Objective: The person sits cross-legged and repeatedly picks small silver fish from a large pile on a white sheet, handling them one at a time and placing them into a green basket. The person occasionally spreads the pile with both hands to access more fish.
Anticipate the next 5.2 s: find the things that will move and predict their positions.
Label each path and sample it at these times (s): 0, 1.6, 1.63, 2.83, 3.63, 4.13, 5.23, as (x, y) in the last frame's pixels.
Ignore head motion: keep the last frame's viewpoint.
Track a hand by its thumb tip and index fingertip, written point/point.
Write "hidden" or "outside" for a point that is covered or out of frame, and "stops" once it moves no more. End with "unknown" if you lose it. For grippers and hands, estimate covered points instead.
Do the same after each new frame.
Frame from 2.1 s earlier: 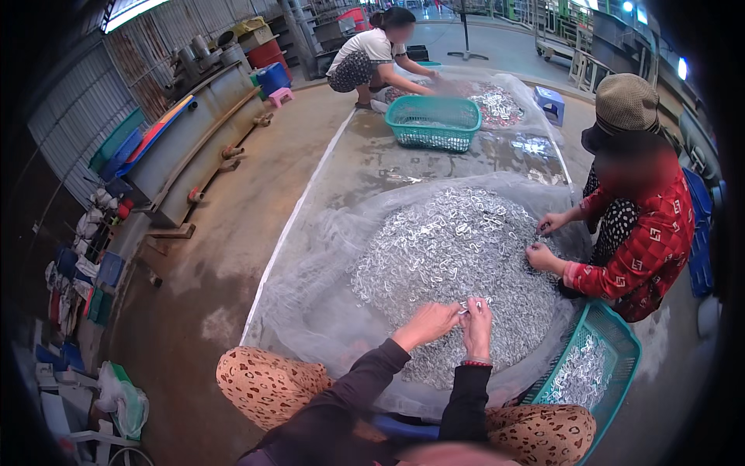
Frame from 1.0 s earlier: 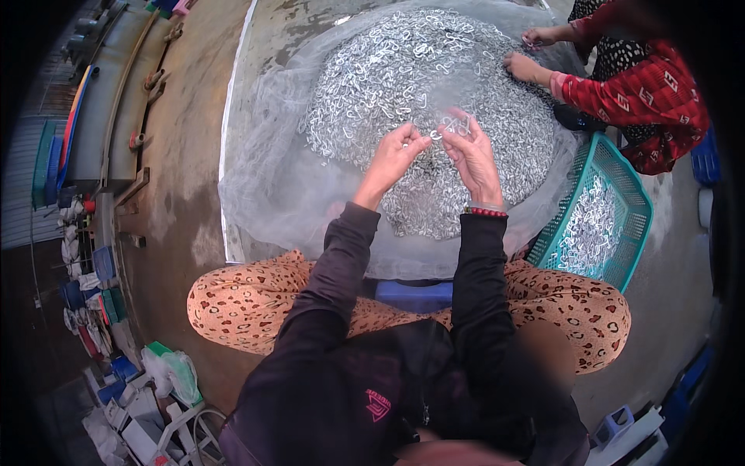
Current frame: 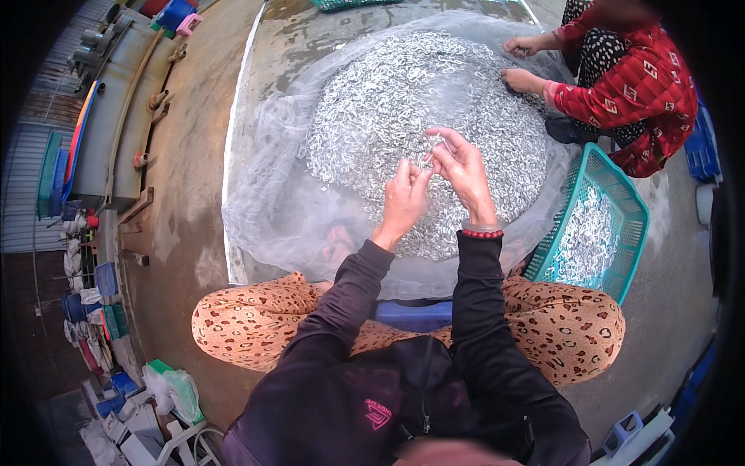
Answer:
small bunch of silver hook-shaped pieces: (428, 156) (441, 158) (442, 159) (454, 162) (450, 176) (430, 165) (440, 168)
left hand: (428, 171)/(420, 177) (431, 179)/(420, 177) (433, 180)/(422, 178) (442, 174)/(433, 170) (437, 196)/(432, 193) (424, 174)/(412, 179) (433, 182)/(421, 187)
right hand: (434, 150)/(427, 134) (444, 156)/(442, 144) (446, 157)/(444, 145) (463, 154)/(462, 143) (457, 165)/(455, 159) (441, 153)/(441, 151) (448, 151)/(445, 157)

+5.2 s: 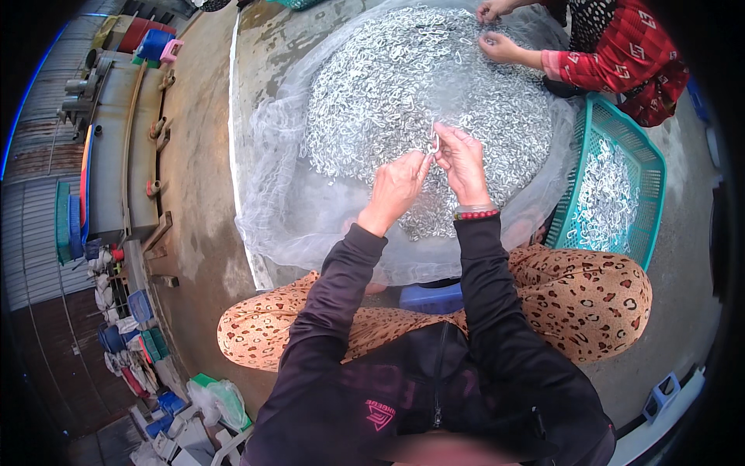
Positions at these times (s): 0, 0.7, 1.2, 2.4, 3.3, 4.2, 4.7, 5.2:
small bunch of silver hook-shaped pieces: (434, 144) (437, 135) (406, 145) (380, 183) (398, 174) (442, 156) (461, 162) (465, 162)
small silver hook-shaped piece: hidden hidden hidden hidden hidden (349, 189) (416, 170) (384, 166)
left hand: (430, 160)/(418, 167) (398, 137)/(398, 153) (398, 142)/(394, 160) (365, 183)/(365, 206) (392, 180)/(391, 195) (341, 166)/(347, 177) (420, 173)/(416, 171) (384, 152)/(394, 152)
right hand: (440, 125)/(437, 132) (435, 131)/(438, 140) (417, 148)/(415, 144) (393, 169)/(390, 166) (405, 163)/(401, 160) (436, 140)/(433, 137) (469, 148)/(459, 141) (468, 153)/(465, 137)

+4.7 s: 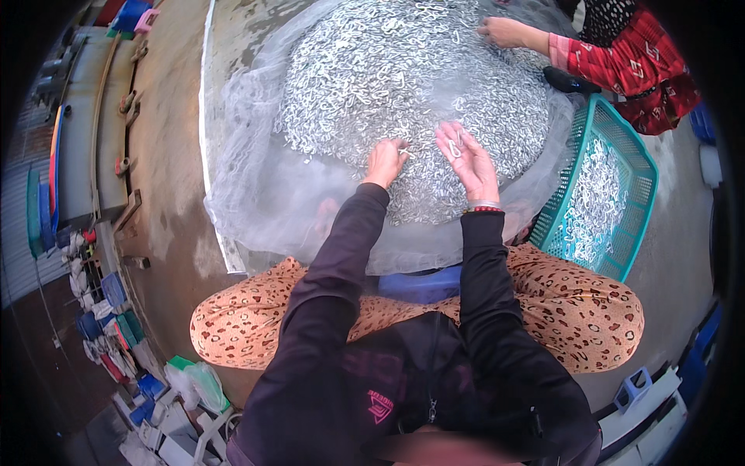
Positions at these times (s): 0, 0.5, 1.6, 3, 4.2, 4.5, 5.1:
small bunch of silver hook-shaped pieces: (454, 148) (459, 148) (473, 145) hidden hidden hidden hidden
small silver hook-shaped piece: (402, 151) (370, 147) hidden hidden hidden hidden hidden
tangled bunch of silver hook-shaped pieces: hidden hidden hidden hidden (440, 149) (431, 149) (425, 142)
left hand: (406, 155)/(402, 152) (370, 132)/(381, 133) (480, 137)/(490, 124) (403, 175)/(409, 160) (394, 158)/(389, 156) (379, 148)/(377, 135) (367, 146)/(372, 133)
right hand: (464, 134)/(453, 124) (464, 139)/(459, 121) (478, 132)/(465, 117) (426, 175)/(422, 159) (426, 153)/(422, 146) (422, 154)/(416, 150) (429, 143)/(422, 132)

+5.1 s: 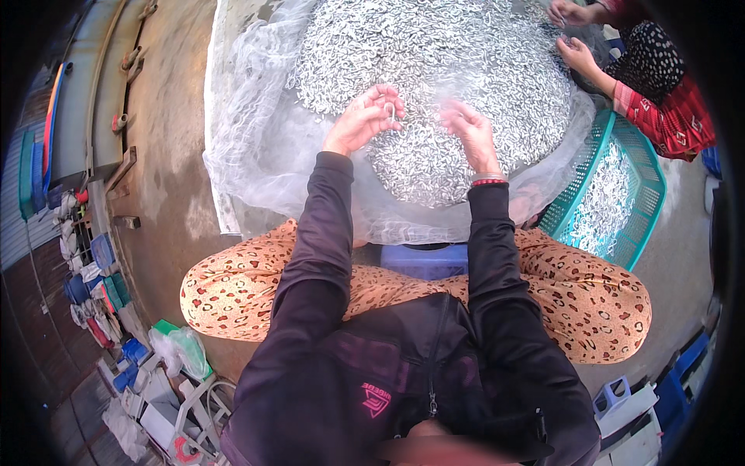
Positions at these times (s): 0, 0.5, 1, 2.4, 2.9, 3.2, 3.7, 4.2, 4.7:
tangled bunch of silver hook-shaped pieces: (447, 114) (423, 133) (430, 117) (430, 114) (431, 114) (430, 108) (426, 107) (431, 99) (432, 94)
left hand: (389, 109)/(396, 97) (397, 137)/(395, 130) (393, 89)/(405, 89) (415, 100)/(413, 112) (416, 104)/(417, 115) (415, 100)/(417, 113) (415, 92)/(417, 104) (403, 90)/(400, 106) (426, 98)/(419, 84)
right hand: (452, 115)/(445, 103) (422, 136)/(424, 126) (443, 114)/(433, 105) (453, 99)/(428, 101) (454, 109)/(456, 91) (452, 112)/(445, 96) (444, 102)/(429, 106) (442, 96)/(438, 90) (449, 96)/(443, 92)

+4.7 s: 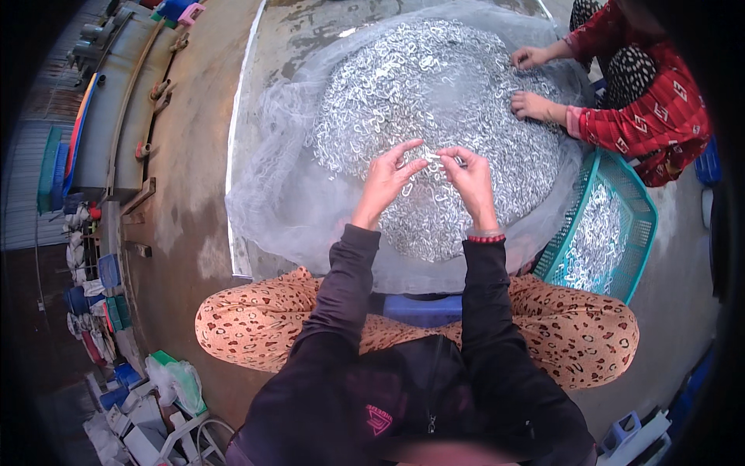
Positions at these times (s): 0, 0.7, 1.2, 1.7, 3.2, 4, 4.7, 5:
tangled bunch of silver hook-shaped pieces: (430, 157) (448, 171) (444, 168) (451, 169) (446, 169) (451, 166) (450, 154) (454, 154)
left hand: (424, 160)/(419, 148) (440, 177)/(435, 173) (438, 173)/(425, 173) (438, 176)/(431, 177) (435, 177)/(423, 178) (443, 178)/(433, 173) (445, 165)/(434, 165) (453, 165)/(445, 163)
right hand: (445, 158)/(440, 155) (465, 165)/(459, 162) (458, 164)/(453, 163) (461, 161)/(460, 165) (459, 161)/(456, 163) (463, 160)/(461, 161) (466, 145)/(464, 142) (462, 143)/(457, 142)

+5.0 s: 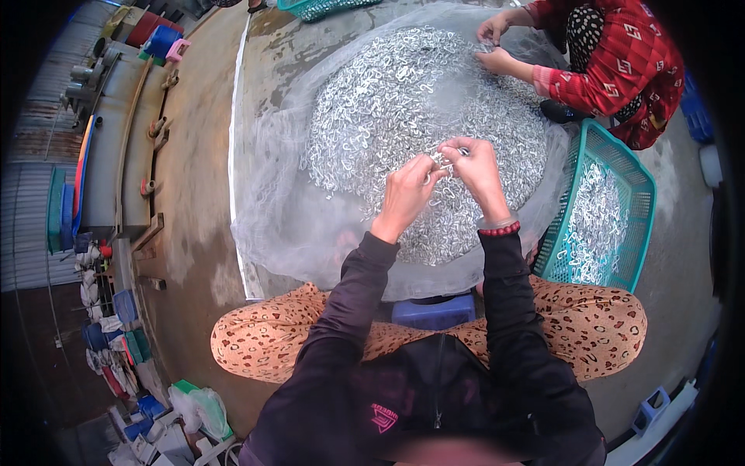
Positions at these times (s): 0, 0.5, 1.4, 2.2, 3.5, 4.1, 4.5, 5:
tangled bunch of silver hook-shaped pieces: (440, 160) (448, 179) hidden hidden hidden hidden hidden hidden
left hand: (441, 171)/(432, 170) (428, 161)/(444, 156) (595, 175)/(593, 152) (473, 147)/(470, 145) (444, 204)/(438, 192) (382, 177)/(386, 175) (410, 208)/(405, 208) (396, 160)/(402, 168)
right hand: (446, 147)/(442, 147) (475, 147)/(451, 158) (536, 176)/(533, 167) (491, 163)/(483, 159) (509, 179)/(494, 160) (459, 211)/(465, 206) (457, 214)/(460, 207) (482, 187)/(477, 186)

